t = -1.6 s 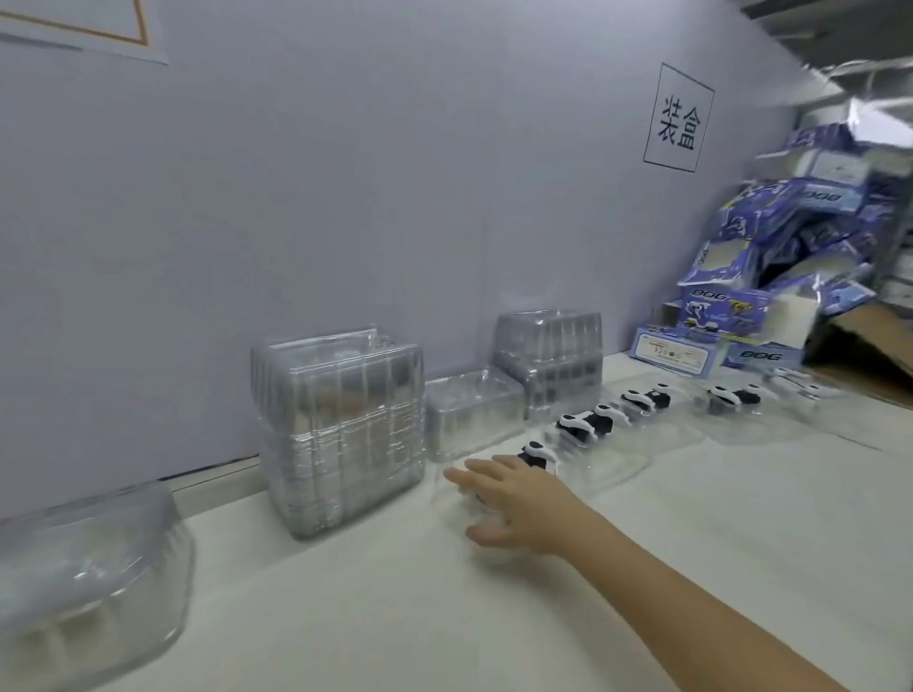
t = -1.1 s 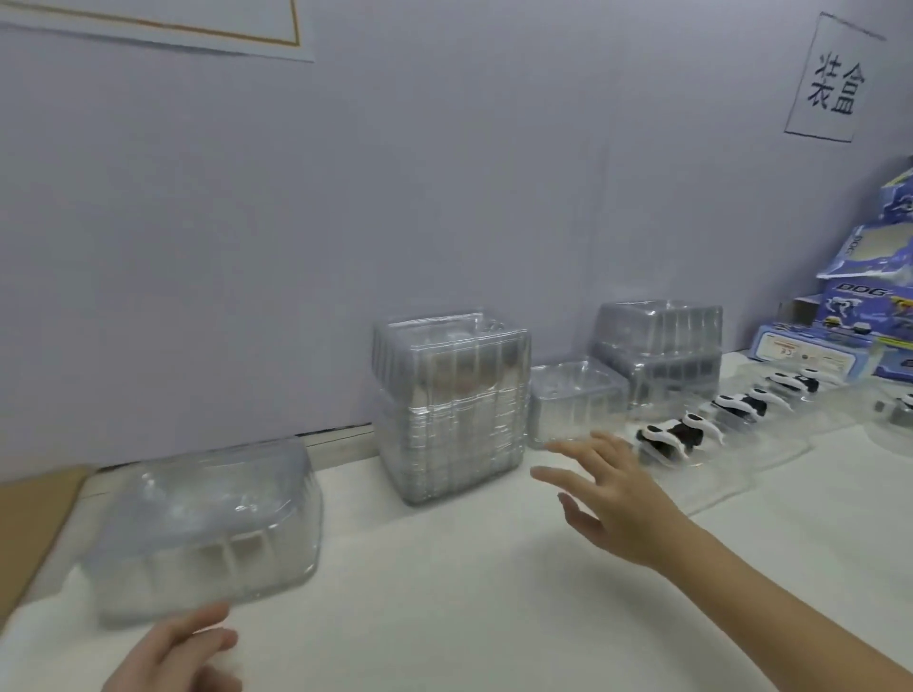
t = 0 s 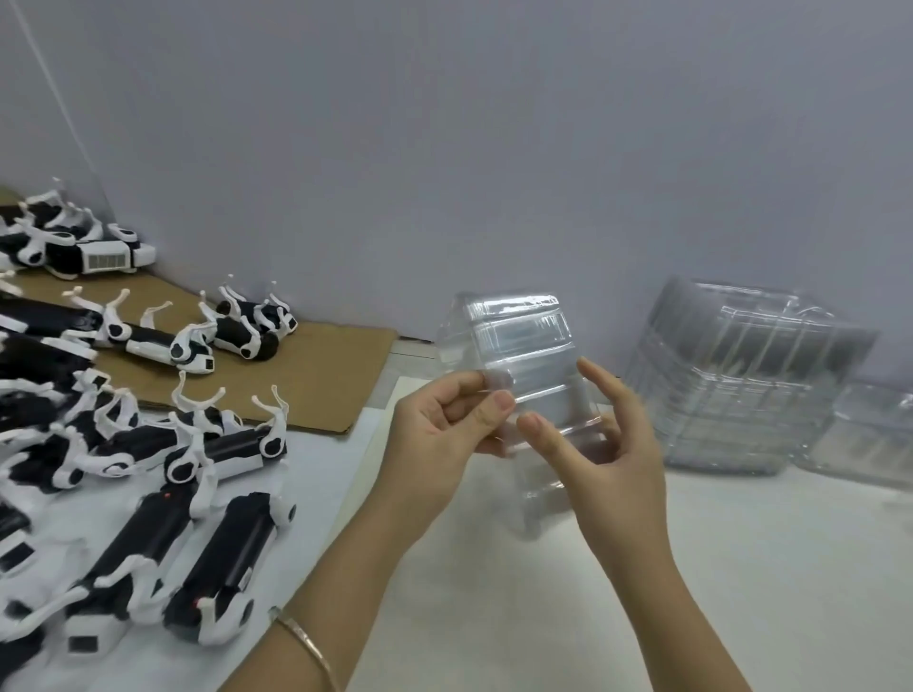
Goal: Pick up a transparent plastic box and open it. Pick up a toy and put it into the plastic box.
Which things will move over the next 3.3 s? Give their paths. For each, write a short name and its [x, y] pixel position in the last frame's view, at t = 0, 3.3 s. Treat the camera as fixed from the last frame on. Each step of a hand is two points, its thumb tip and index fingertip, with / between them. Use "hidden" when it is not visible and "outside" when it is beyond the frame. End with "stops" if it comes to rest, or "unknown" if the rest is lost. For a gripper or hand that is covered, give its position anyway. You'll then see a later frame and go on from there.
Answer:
small stack of clear plastic boxes: [516, 407] [487, 425]

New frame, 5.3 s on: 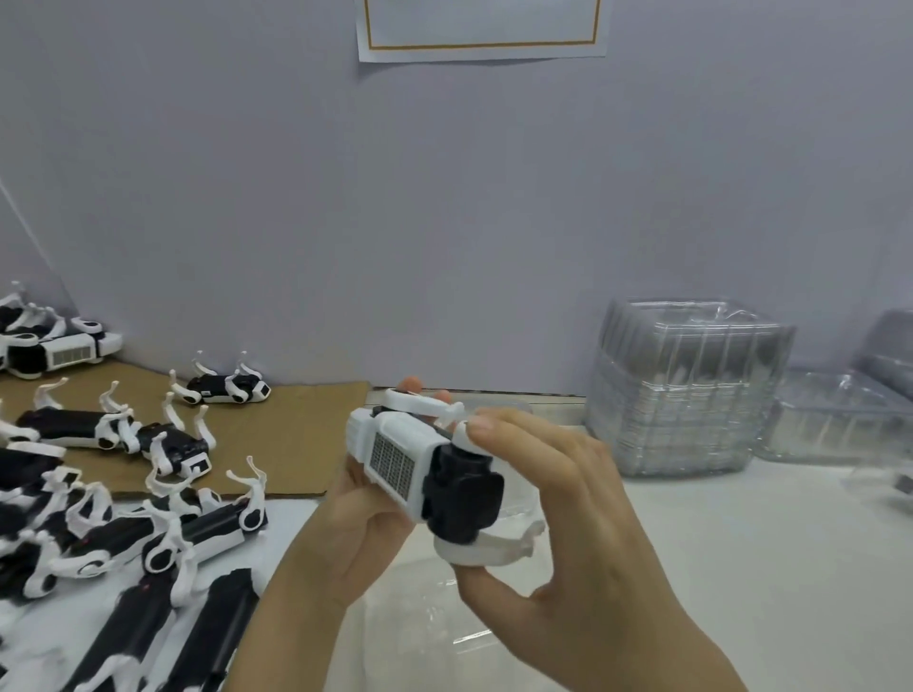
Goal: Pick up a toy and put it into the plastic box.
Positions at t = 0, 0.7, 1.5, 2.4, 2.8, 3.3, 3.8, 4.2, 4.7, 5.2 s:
clear plastic box: [449, 621] [449, 621] [457, 634] [488, 487] [482, 511] [486, 516] [486, 541] [483, 536] [524, 591] [749, 544]
black and white toy robot dog: [428, 474] [505, 456] [460, 579] [485, 463] [484, 483] [490, 503] [489, 515] [484, 523] [518, 555] [726, 518]
left hand: [430, 499]/[432, 395] [460, 618]/[422, 445] [432, 652]/[387, 494] [457, 456]/[398, 380] [456, 487]/[397, 396] [443, 534]/[395, 454] [449, 521]/[394, 444] [446, 504]/[407, 452] [437, 514]/[440, 488] [408, 520]/[418, 505]
right hand: [458, 545]/[470, 416] [509, 476]/[505, 419] [455, 575]/[424, 534] [539, 477]/[567, 406] [527, 496]/[566, 414] [487, 541]/[540, 446] [527, 522]/[567, 434] [524, 515]/[534, 465] [514, 509]/[529, 439] [625, 564]/[616, 517]

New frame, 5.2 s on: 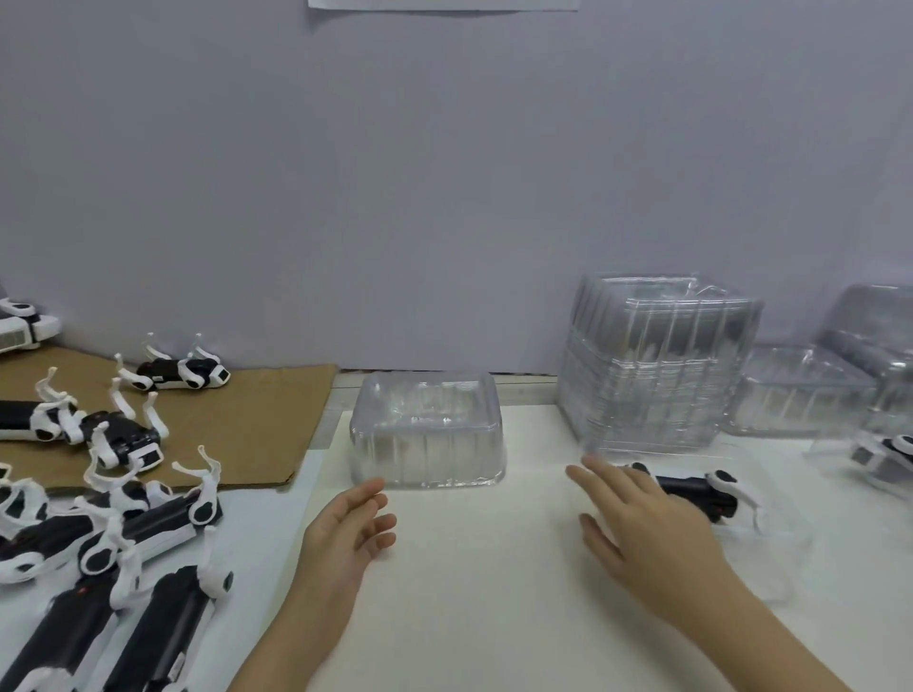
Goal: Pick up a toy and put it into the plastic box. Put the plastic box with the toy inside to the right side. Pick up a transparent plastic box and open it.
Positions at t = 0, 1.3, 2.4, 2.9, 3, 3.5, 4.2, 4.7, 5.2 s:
small stack of clear plastic boxes: [427, 428] [433, 415] [455, 431] [441, 433] [443, 434] [443, 437] [443, 443] [440, 432] [428, 443]
clear plastic box: [713, 521] [765, 476] stops
black and white toy robot dog: [692, 495] [777, 455] stops
clear plastic box: hidden hidden hidden hidden hidden hidden [478, 419] [490, 404] [473, 403]
left hand: [373, 507]/[383, 490] [404, 450]/[405, 442] [429, 438]/[436, 431] [425, 446]/[428, 438] [423, 446]/[426, 439] [431, 451]/[431, 448] [433, 454]/[436, 457] [427, 436]/[432, 425] [422, 435]/[426, 432]
right hand: [592, 543]/[585, 497] [415, 463]/[460, 390] [475, 423]/[503, 381] [443, 447]/[489, 384] [425, 470]/[490, 389] [444, 462]/[495, 378] [462, 453]/[510, 373] [468, 451]/[521, 360] [485, 416]/[505, 371]

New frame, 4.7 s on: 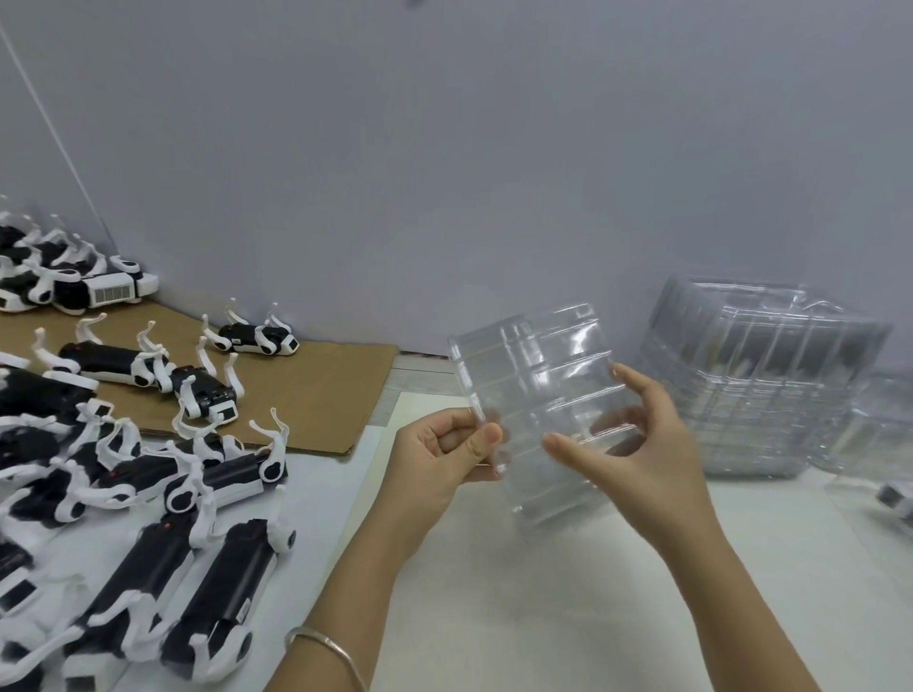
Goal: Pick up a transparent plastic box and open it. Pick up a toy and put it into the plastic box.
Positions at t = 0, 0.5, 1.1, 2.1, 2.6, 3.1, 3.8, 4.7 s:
small stack of clear plastic boxes: [511, 425] [495, 435] [492, 426] [522, 380] stops
clear plastic box: [568, 402] [551, 399] [639, 361] [539, 483] [517, 508] [517, 508] [517, 508] [541, 469]
black and white toy robot dog: [254, 338] [254, 338] [254, 338] hidden hidden hidden [582, 446] [616, 401]
left hand: [499, 428]/[501, 417] [492, 425]/[492, 423] [511, 472]/[491, 475] unknown
right hand: [542, 448]/[603, 361] [564, 415]/[588, 370] [671, 371]/[705, 334] unknown

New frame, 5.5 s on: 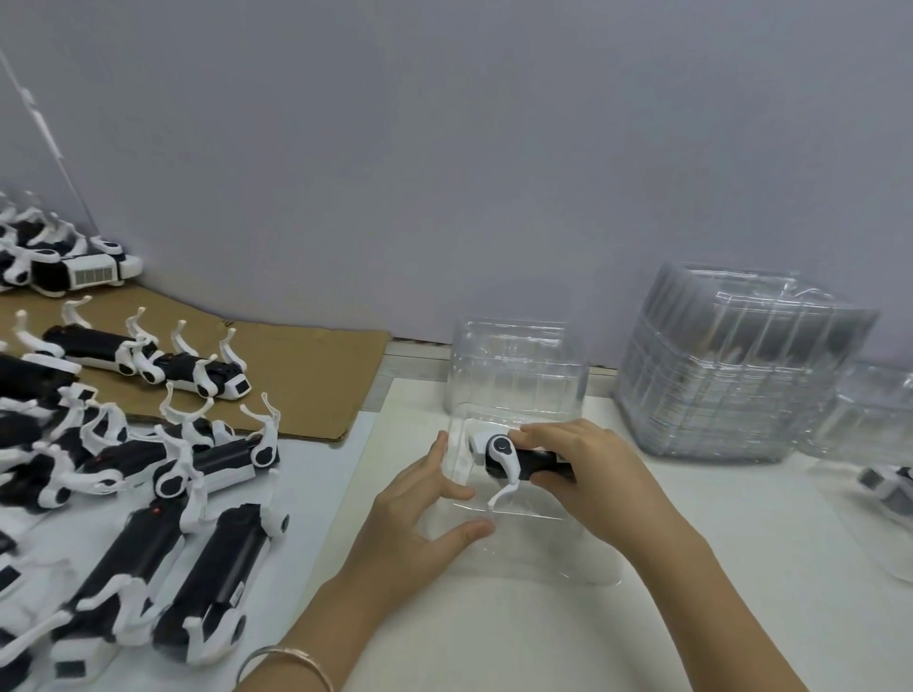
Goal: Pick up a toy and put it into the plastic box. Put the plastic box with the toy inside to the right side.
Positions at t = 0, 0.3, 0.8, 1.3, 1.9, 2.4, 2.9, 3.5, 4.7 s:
clear plastic box: [528, 502] [529, 499] [528, 501] [518, 473] [526, 459] [525, 460] [616, 518] [875, 518] hidden
black and white toy robot dog: [525, 458] [522, 460] [532, 473] [518, 455] [522, 439] [521, 448] [610, 495] [904, 500] hidden
left hand: [498, 535]/[479, 507] [494, 531]/[476, 501] [483, 418]/[434, 415] [493, 436]/[437, 389] [493, 450]/[444, 376] [480, 429]/[449, 385] [468, 445]/[485, 437] [463, 465]/[480, 455] [461, 456]/[467, 440]
right hand: [532, 467]/[504, 430] [523, 467]/[501, 428] [594, 427]/[615, 427] [564, 451]/[578, 400] [560, 444]/[590, 404] [554, 443]/[592, 404] [448, 526]/[461, 454] [770, 543]/[751, 487] [502, 408]/[501, 348]

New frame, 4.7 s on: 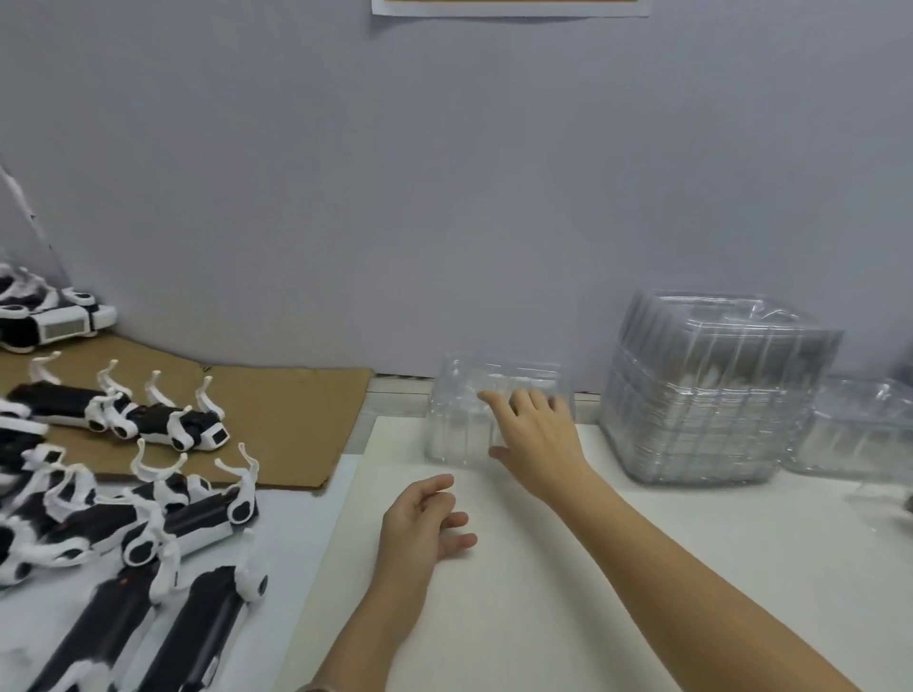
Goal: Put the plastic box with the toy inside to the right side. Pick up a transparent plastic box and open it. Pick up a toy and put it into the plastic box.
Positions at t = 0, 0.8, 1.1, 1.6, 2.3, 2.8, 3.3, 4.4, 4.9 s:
small stack of clear plastic boxes: [492, 410] [497, 446] [489, 454] [489, 454] [441, 406] stops
clear plastic box: hidden hidden [524, 434] [551, 426] hidden hidden [500, 536] [515, 567] [519, 575]
black and white toy robot dog: [177, 425] [177, 425] [177, 425] [177, 425] [177, 425] hidden hidden [542, 415] [561, 409]
left hand: [446, 498]/[452, 480] [486, 448]/[487, 459] [476, 457]/[481, 468] [491, 465]/[478, 451] unknown
right hand: [486, 443]/[482, 383] [491, 488]/[561, 375] [498, 481]/[562, 395] [517, 484]/[585, 390] unknown

